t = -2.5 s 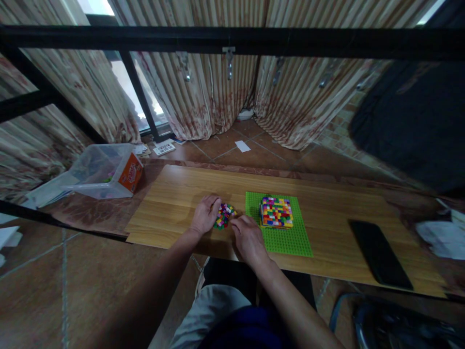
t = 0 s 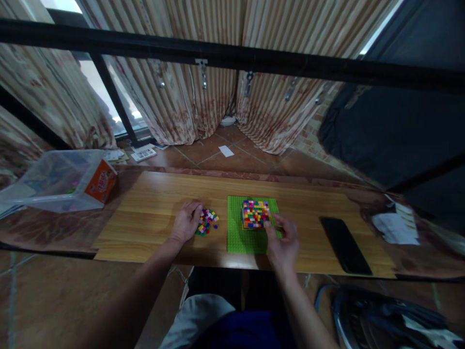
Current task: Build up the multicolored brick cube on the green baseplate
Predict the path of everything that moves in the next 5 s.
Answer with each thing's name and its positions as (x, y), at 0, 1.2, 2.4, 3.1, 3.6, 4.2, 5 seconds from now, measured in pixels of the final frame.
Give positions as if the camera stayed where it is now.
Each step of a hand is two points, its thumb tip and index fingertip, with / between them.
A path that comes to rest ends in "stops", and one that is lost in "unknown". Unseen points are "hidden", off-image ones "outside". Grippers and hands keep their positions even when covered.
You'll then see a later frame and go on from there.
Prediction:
small red brick: (216, 227) (243, 230) (265, 216) (265, 216) (264, 215) hidden hidden
right hand: (269, 222)/(271, 216) (246, 232)/(241, 231) (267, 220)/(266, 216) (267, 219)/(265, 217) (265, 217)/(265, 215) (231, 228)/(225, 226) (225, 230)/(219, 228)

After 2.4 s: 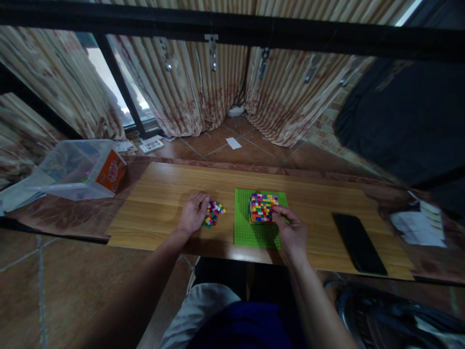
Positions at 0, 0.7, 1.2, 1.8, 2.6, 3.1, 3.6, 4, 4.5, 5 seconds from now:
small yellow brick: (224, 210) (224, 210) (224, 210) (224, 210) (229, 218) (265, 218) (266, 213) (269, 212) (268, 211) hidden
right hand: (275, 214)/(274, 209) (276, 213)/(273, 211) (273, 211)/(273, 209) (238, 221)/(231, 218) (232, 222)/(226, 220) (269, 219)/(267, 216) (269, 214)/(268, 212) (270, 214)/(272, 208) (270, 213)/(270, 209) (268, 217)/(268, 212)

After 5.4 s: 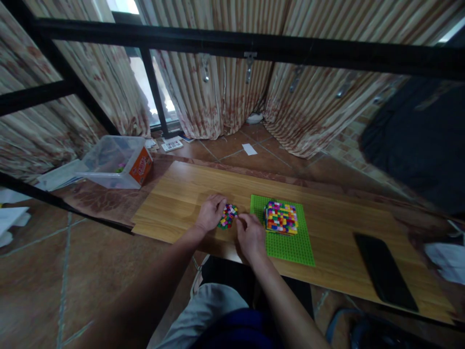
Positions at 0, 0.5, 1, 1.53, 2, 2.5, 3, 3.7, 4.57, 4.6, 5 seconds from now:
small pink brick: (237, 216) (236, 220) (280, 224) (283, 221) (281, 215) (280, 216) hidden hidden hidden hidden hidden
small toy brick: hidden hidden hidden hidden hidden hidden hidden (229, 226) (277, 221) stops
right hand: (239, 219)/(235, 218) (240, 219)/(235, 224) (283, 223)/(281, 223) (288, 223)/(284, 221) (285, 218)/(289, 215) (284, 218)/(287, 215) (256, 230)/(250, 225) (230, 228)/(228, 228) (280, 223)/(279, 221) (280, 223)/(279, 221) (284, 223)/(281, 222)

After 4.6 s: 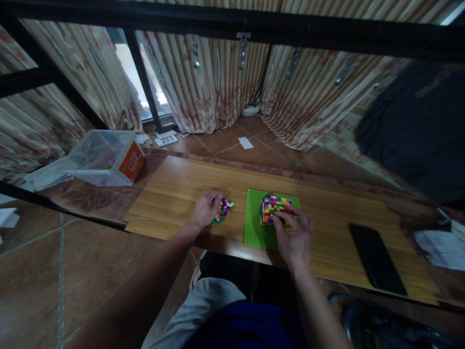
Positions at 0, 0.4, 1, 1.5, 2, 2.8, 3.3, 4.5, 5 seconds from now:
small toy brick: hidden hidden hidden hidden hidden (225, 218) (229, 217) (269, 213) (277, 211)
right hand: (276, 217)/(275, 215) (281, 217)/(278, 216) (281, 212)/(283, 208) (279, 212)/(280, 210) (238, 227)/(233, 224) (227, 222)/(223, 219) (233, 222)/(225, 218) (270, 216)/(266, 214) (280, 217)/(276, 208)

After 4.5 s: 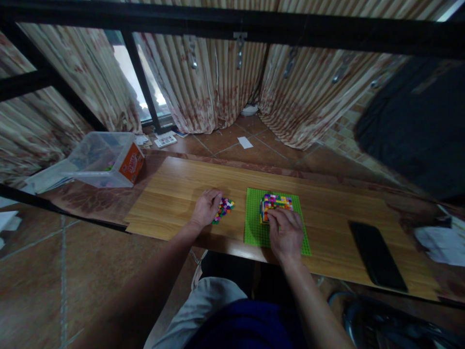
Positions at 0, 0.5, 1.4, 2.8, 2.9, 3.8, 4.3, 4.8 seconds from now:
right hand: (270, 215)/(266, 213) (280, 216)/(275, 207) (272, 216)/(269, 215) (276, 213)/(272, 213) (276, 214)/(272, 213) (243, 219)/(235, 213) (235, 208)/(227, 205) (240, 216)/(232, 211)

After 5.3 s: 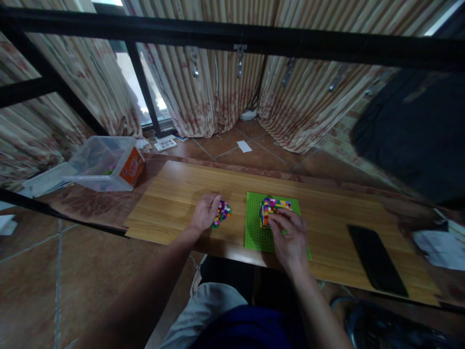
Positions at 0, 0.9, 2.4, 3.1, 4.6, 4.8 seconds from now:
small toy brick: hidden hidden (229, 214) (251, 221) (268, 216) hidden
right hand: (272, 220)/(268, 216) (277, 216)/(274, 214) (230, 218)/(225, 218) (255, 225)/(247, 221) (269, 218)/(268, 216) (244, 229)/(238, 225)

